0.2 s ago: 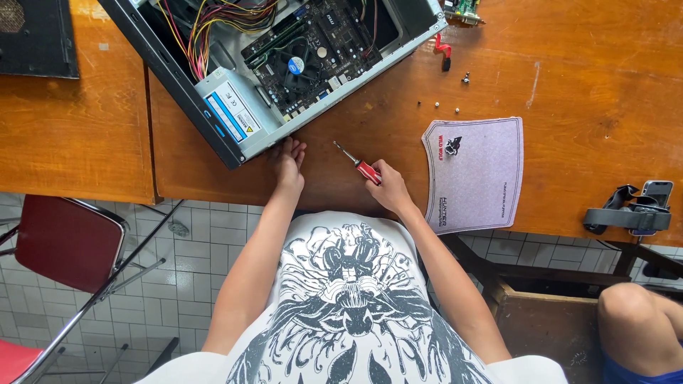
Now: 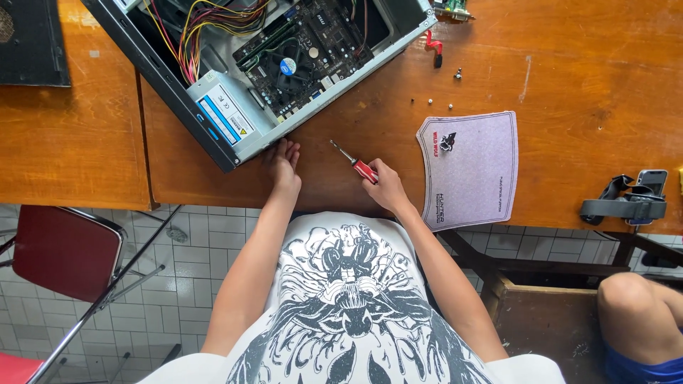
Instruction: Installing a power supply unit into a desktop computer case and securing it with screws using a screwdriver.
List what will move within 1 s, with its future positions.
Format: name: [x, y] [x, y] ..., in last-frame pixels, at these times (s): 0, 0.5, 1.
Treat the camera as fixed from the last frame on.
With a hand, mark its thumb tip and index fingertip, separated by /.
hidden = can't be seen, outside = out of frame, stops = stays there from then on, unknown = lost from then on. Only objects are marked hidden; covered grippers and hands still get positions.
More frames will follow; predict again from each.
red-handled screwdriver: [356, 164] [450, 122] [480, 64]
right hand: [366, 183]/[369, 172] [425, 130]/[433, 138] [462, 83]/[463, 76]

